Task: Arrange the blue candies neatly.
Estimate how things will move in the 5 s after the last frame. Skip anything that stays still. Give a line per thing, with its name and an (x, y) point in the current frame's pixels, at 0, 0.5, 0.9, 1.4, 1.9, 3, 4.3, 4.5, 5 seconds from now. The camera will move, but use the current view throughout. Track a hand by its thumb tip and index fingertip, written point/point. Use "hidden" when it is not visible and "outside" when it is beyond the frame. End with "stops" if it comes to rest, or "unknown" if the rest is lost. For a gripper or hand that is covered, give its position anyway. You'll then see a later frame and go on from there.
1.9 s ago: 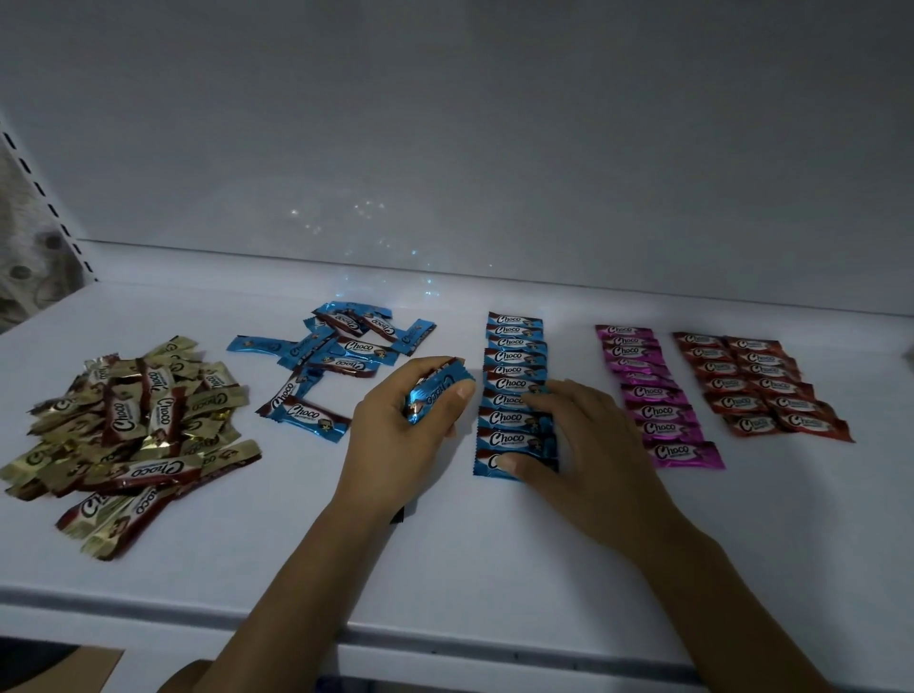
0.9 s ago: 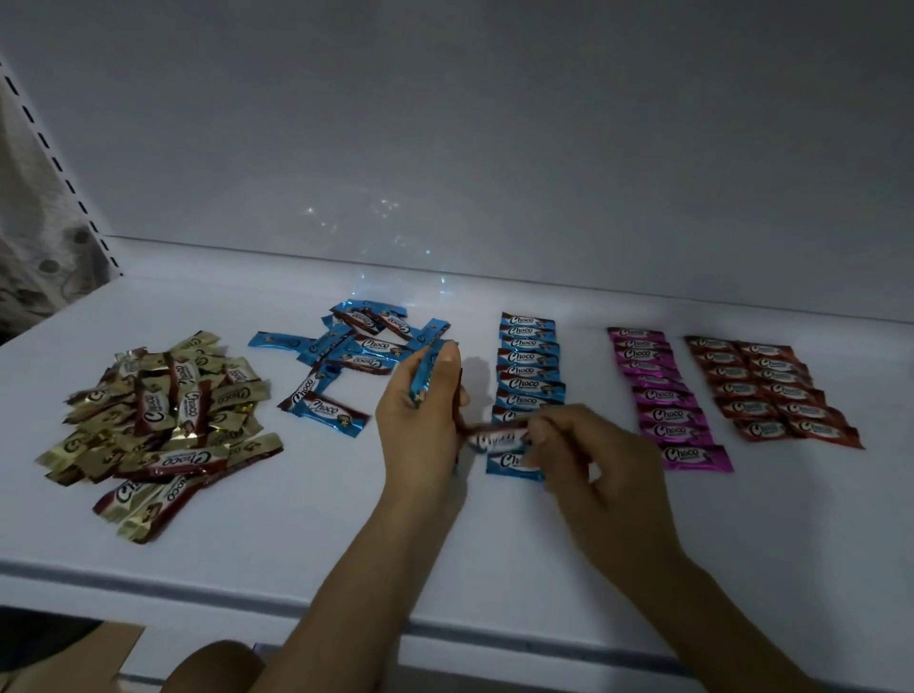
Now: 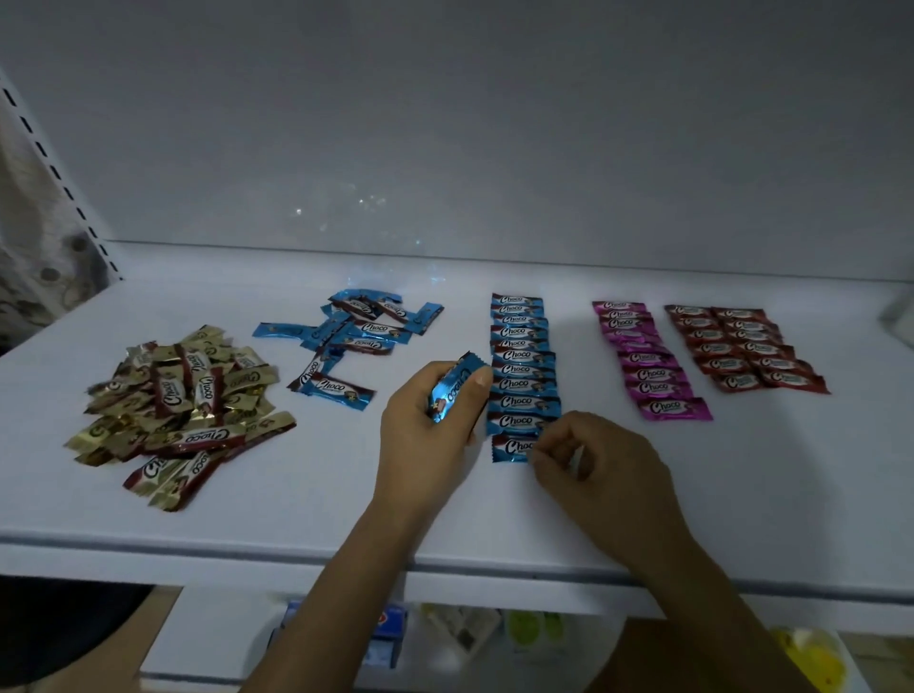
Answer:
small handful of blue candies: (453, 387) (474, 398) (493, 422) (471, 410) (463, 407) (442, 398) (455, 418) (466, 403) (457, 416)
blue Choco candy: hidden hidden (516, 405) (561, 385) (521, 389) (543, 464) hidden hidden (520, 460)
blue Choco candy: hidden hidden hidden hidden hidden hidden (476, 422) (524, 405) (538, 498)
left hand: (484, 372)/(490, 381) (506, 392)/(503, 399) (538, 425)/(528, 401) (504, 397)/(507, 398) (502, 387)/(518, 396) (471, 371)/(491, 389) (436, 359)/(504, 374) (518, 398)/(511, 404) (499, 412)/(481, 435)
right hand: (526, 452)/(539, 447) (522, 452)/(514, 434) (545, 407)/(531, 411) (580, 377)/(586, 385) (519, 415)/(531, 402) (524, 462)/(524, 446) (486, 429)/(481, 426) (527, 416)/(519, 414) (549, 480)/(536, 471)

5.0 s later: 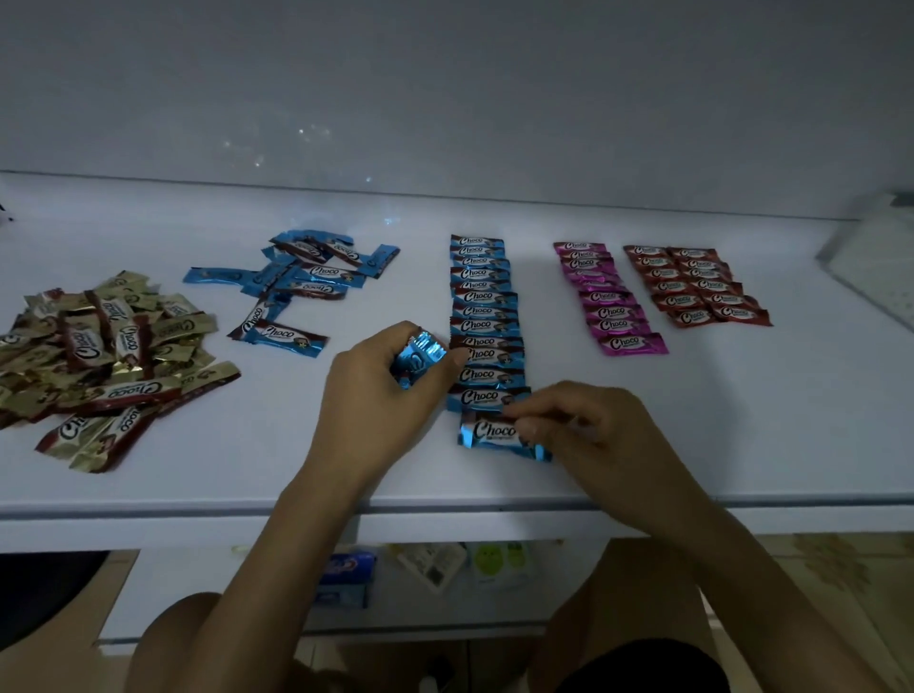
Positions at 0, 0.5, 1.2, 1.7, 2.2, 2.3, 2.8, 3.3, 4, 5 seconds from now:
small handful of blue candies: (417, 356) (433, 377) hidden hidden hidden hidden hidden hidden hidden hidden
blue Choco candy: (503, 433) (487, 423) stops
blue Choco candy: hidden hidden (487, 419) (458, 396) (480, 376) (496, 380) (508, 405) (483, 451) stops
blue Choco candy: hidden hidden hidden hidden (390, 397) (398, 411) (405, 411) (402, 418) (426, 410) (489, 468)
left hand: (461, 349)/(443, 374) (478, 401)/(452, 360) (496, 350)/(511, 357) (399, 337)/(437, 364) (443, 363)/(447, 391) (470, 379)/(460, 407) (463, 380)/(466, 389) (456, 380)/(451, 412) (322, 313)/(438, 277) (485, 490)/(471, 421)
right hand: (513, 415)/(500, 407) (499, 407)/(506, 385) (491, 389)/(478, 392) (486, 390)/(480, 387) (518, 371)/(518, 362) (536, 365)/(530, 356) (510, 410)/(502, 380) (478, 445)/(489, 409) (438, 444)/(440, 394) (514, 490)/(518, 455)

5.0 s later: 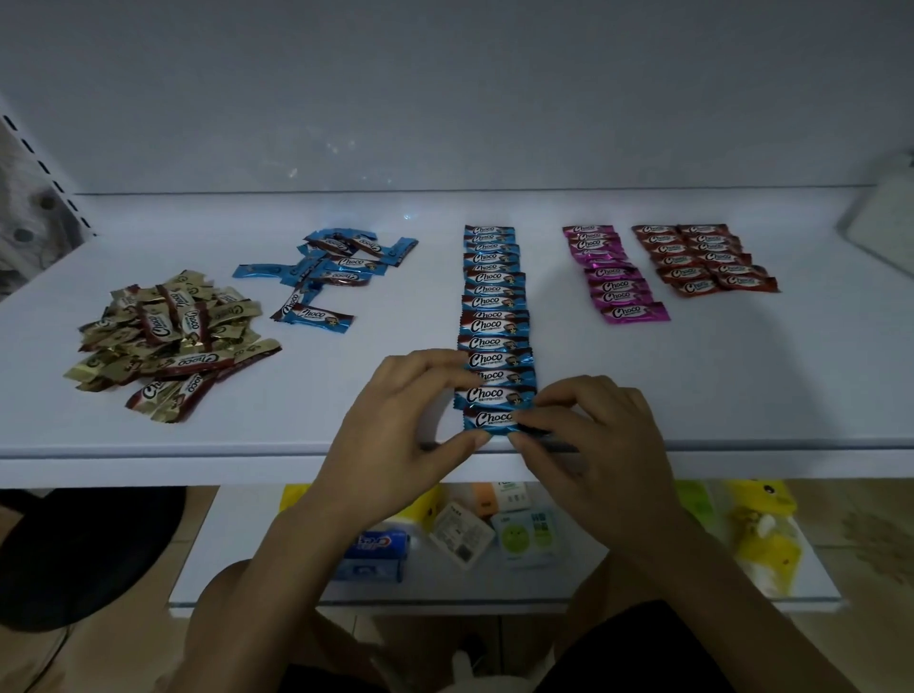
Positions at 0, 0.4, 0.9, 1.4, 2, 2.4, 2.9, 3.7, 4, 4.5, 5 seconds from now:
large bunch of blue candies: (331, 263) (331, 263) (331, 263) (331, 246) (334, 242) (364, 278) (375, 266) (356, 264) (360, 252) (313, 221) (298, 214)
left hand: (487, 430)/(477, 377) (482, 425)/(481, 375) (409, 325)/(381, 274) (363, 276)/(302, 224) (364, 251)/(303, 212) (377, 260)/(356, 204) (373, 251)/(371, 235) (395, 282)/(344, 219) (376, 257)/(354, 216) (323, 223)/(300, 197) (324, 202)/(310, 201)
right hand: (515, 433)/(521, 407) (509, 424)/(515, 398) (408, 286)/(405, 282) (371, 259)/(375, 258) (355, 215)/(380, 219) (349, 218)/(375, 218) (383, 220)/(378, 242) (351, 225)/(355, 256) (363, 213)/(352, 239) (340, 226)/(323, 217) (325, 188)/(312, 208)

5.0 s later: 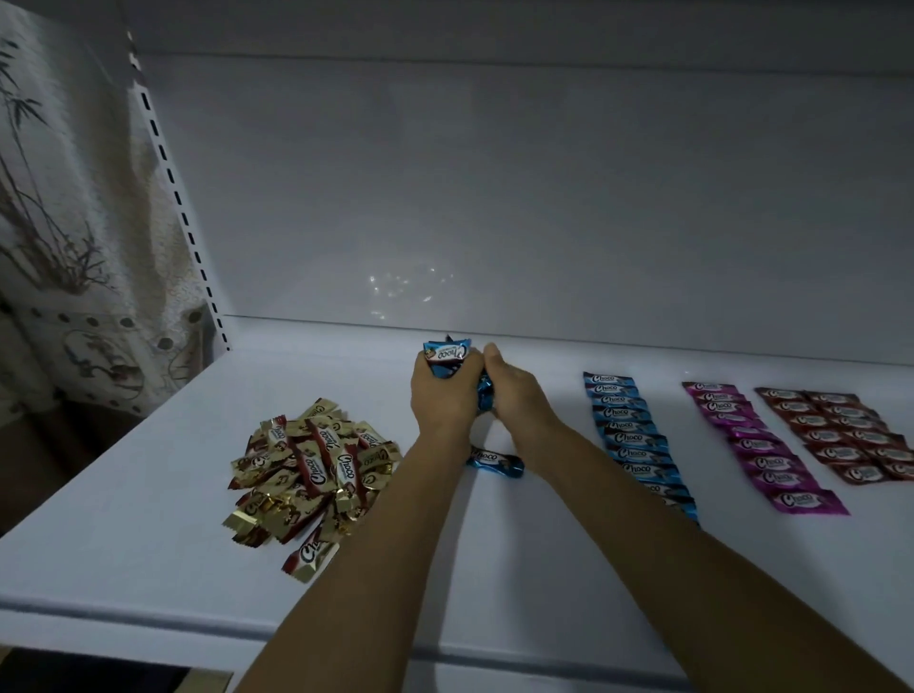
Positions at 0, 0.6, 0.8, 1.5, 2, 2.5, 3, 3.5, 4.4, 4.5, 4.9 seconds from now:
large bunch of blue candies: (454, 364) (425, 377) (445, 402) (467, 392) (465, 397) (477, 401) (481, 404) (483, 403) (485, 410) stops
blue Choco candy: (496, 462) (477, 445) (502, 420) (525, 413) (535, 397) (523, 412) (545, 384) hidden hidden hidden hidden
left hand: (480, 356)/(465, 353) (446, 373)/(435, 364) (476, 399)/(461, 387) (497, 377)/(480, 366) (489, 393)/(471, 373) (497, 400)/(482, 374) (505, 402)/(486, 375) (503, 404)/(489, 376) (517, 418)/(498, 383) (521, 417)/(502, 386) (521, 414)/(505, 401)
right hand: (487, 345)/(466, 359) (470, 456)/(492, 447) (488, 435)/(506, 439) (512, 372)/(496, 373) (526, 371)/(522, 379) (535, 376)/(523, 370) (509, 405)/(521, 380) (531, 367)/(533, 371) (495, 372)/(491, 381) (495, 374)/(490, 381) (490, 370)/(495, 374)

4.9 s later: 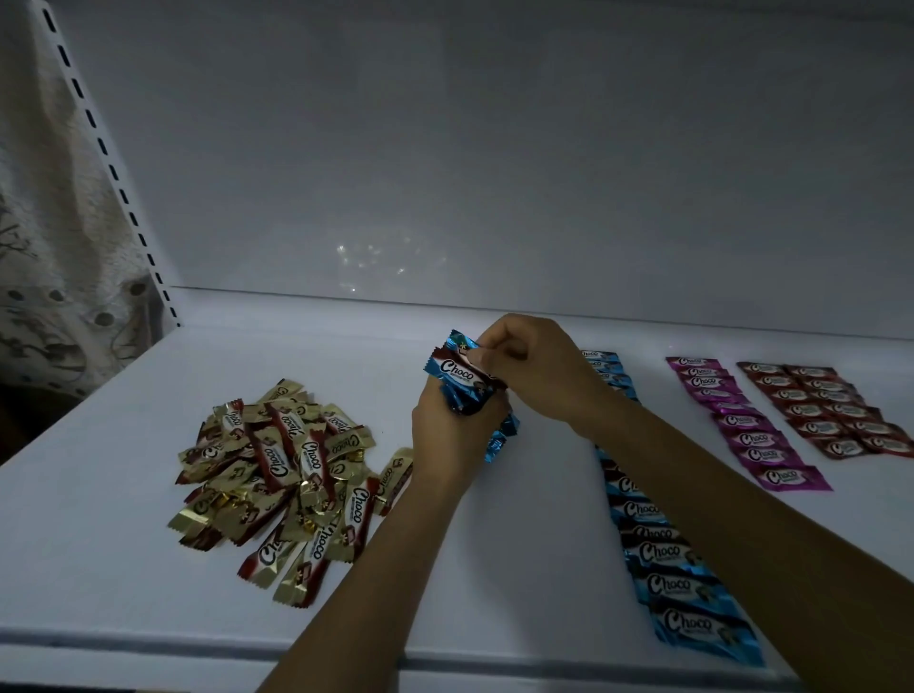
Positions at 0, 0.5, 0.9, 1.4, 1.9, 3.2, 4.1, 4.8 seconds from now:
blue Choco candy: (466, 347) (524, 374) (524, 406) (519, 375) (525, 363) (538, 364) stops
blue Choco candy: (460, 373) (455, 373) (453, 375) (456, 374) (457, 373) (526, 392) (527, 378) (525, 373)
left hand: (503, 394)/(485, 380) (496, 398)/(476, 356) stops
right hand: (470, 347)/(476, 352) (527, 365)/(529, 361) (536, 378)/(532, 380) (503, 390)/(522, 376) (505, 383)/(518, 375) (540, 369)/(527, 369) (523, 396)/(523, 379) (520, 383)/(526, 362)

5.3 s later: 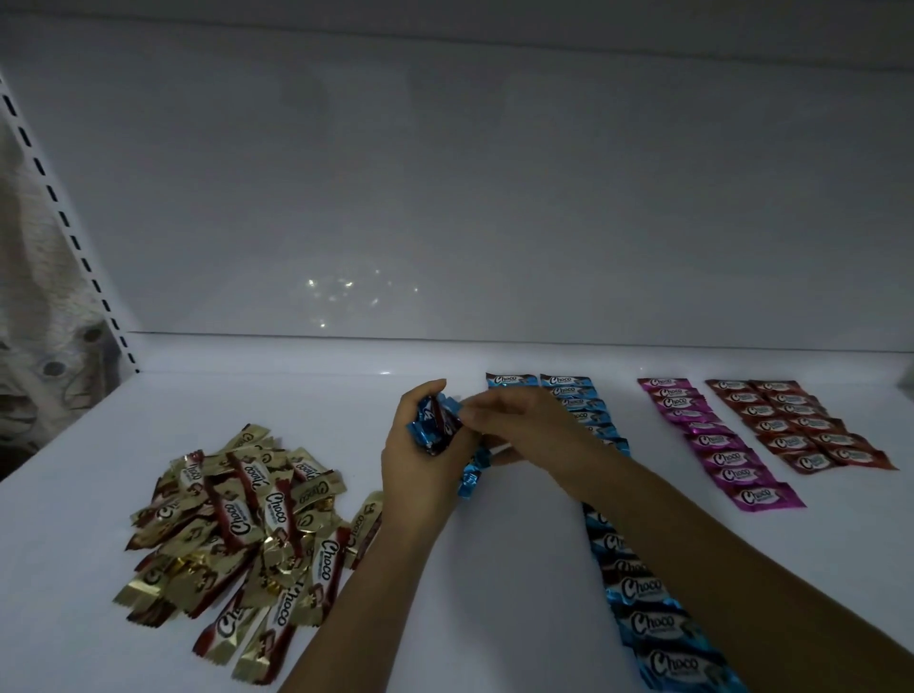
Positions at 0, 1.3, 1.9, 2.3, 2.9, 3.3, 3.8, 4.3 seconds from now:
blue Choco candy: (451, 412) (501, 477) (486, 449) (499, 421) stops
blue Choco candy: hidden hidden hidden hidden hidden hidden (514, 408) (511, 451)
left hand: (480, 421)/(451, 382) (461, 419)/(440, 387) (460, 418)/(438, 387) (461, 421)/(441, 387) (460, 418)/(440, 387) (473, 421)/(450, 384) (467, 429)/(450, 387) (461, 426)/(448, 388)
right hand: (458, 412)/(452, 412) (495, 417)/(509, 436) (487, 462)/(492, 445) (487, 444)/(497, 413) (513, 409)/(509, 393) (490, 391)/(493, 402) (502, 385)/(505, 388) (517, 416)/(529, 414)

